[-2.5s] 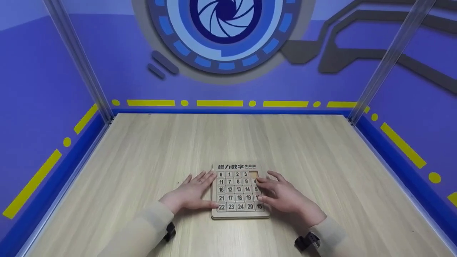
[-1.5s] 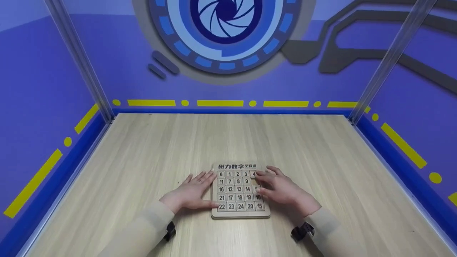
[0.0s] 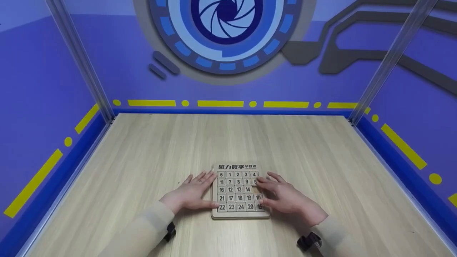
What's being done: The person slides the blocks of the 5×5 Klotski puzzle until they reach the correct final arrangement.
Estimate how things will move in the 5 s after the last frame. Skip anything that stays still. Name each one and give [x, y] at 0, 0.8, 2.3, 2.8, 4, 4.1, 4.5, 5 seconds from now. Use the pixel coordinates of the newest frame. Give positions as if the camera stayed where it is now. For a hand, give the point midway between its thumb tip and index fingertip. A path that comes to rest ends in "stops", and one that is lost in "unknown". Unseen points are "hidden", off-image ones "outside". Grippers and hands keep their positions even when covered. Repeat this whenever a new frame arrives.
wooden tile number 15: [260, 207] [260, 207] [259, 205] [259, 198] stops
wooden tile number 20: [251, 207] [251, 207] [251, 207] [251, 207] [257, 207] [258, 207] [260, 207] hidden
right hand: [260, 194] [263, 206] [266, 217] [264, 210] [263, 219] [265, 219] [261, 217] [247, 221]

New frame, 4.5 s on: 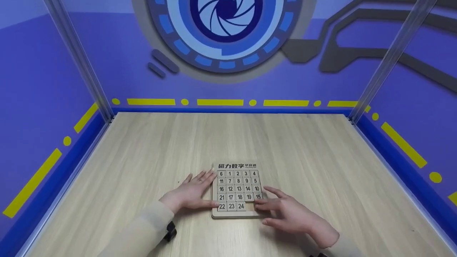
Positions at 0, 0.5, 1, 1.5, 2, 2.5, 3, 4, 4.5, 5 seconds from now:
wooden tile number 22: [222, 206] [222, 206] [222, 206] [222, 206] [222, 206] [222, 206] [222, 206] [229, 207] stops
right hand: [261, 216] [247, 220] [254, 219] [252, 218] [239, 221] [248, 220] [235, 221] [239, 221] [240, 219] [229, 213]

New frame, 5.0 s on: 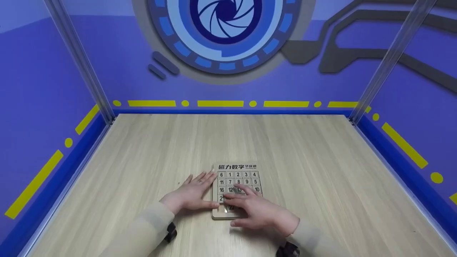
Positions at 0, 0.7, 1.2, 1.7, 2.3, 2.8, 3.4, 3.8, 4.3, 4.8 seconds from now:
wooden tile number 21: [222, 198] [222, 207] stops
right hand: [229, 214] [230, 222] [228, 211] [228, 205] [228, 213] [229, 199] [227, 198] [228, 205] [227, 189] [225, 190]

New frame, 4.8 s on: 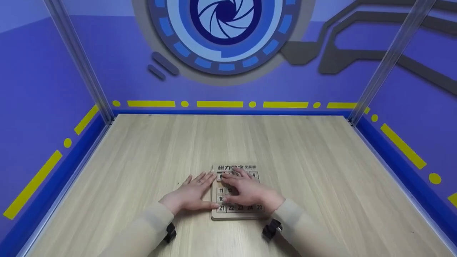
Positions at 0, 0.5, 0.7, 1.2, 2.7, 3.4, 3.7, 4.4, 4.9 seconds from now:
right hand: [225, 191] [225, 197] [226, 197] [232, 187] [235, 185] [240, 187] [235, 187] [244, 185] [248, 187]

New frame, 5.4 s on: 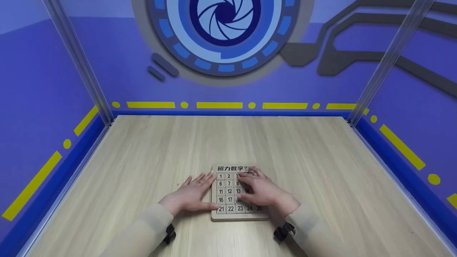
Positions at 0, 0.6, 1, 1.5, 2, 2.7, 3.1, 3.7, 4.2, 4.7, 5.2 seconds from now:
right hand: [240, 188] [254, 184] [256, 187] [248, 188] [257, 192] [257, 192] [256, 189] [261, 203] [260, 199] [259, 196] [262, 211]

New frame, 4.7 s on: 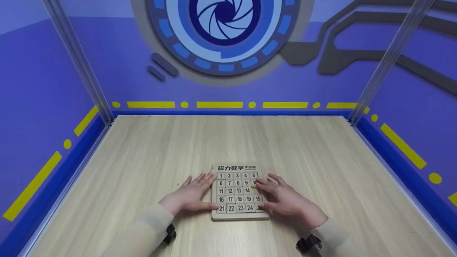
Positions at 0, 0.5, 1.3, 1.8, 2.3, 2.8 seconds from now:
right hand: [260, 196] [263, 211] [261, 204] [264, 211] [265, 220] unknown

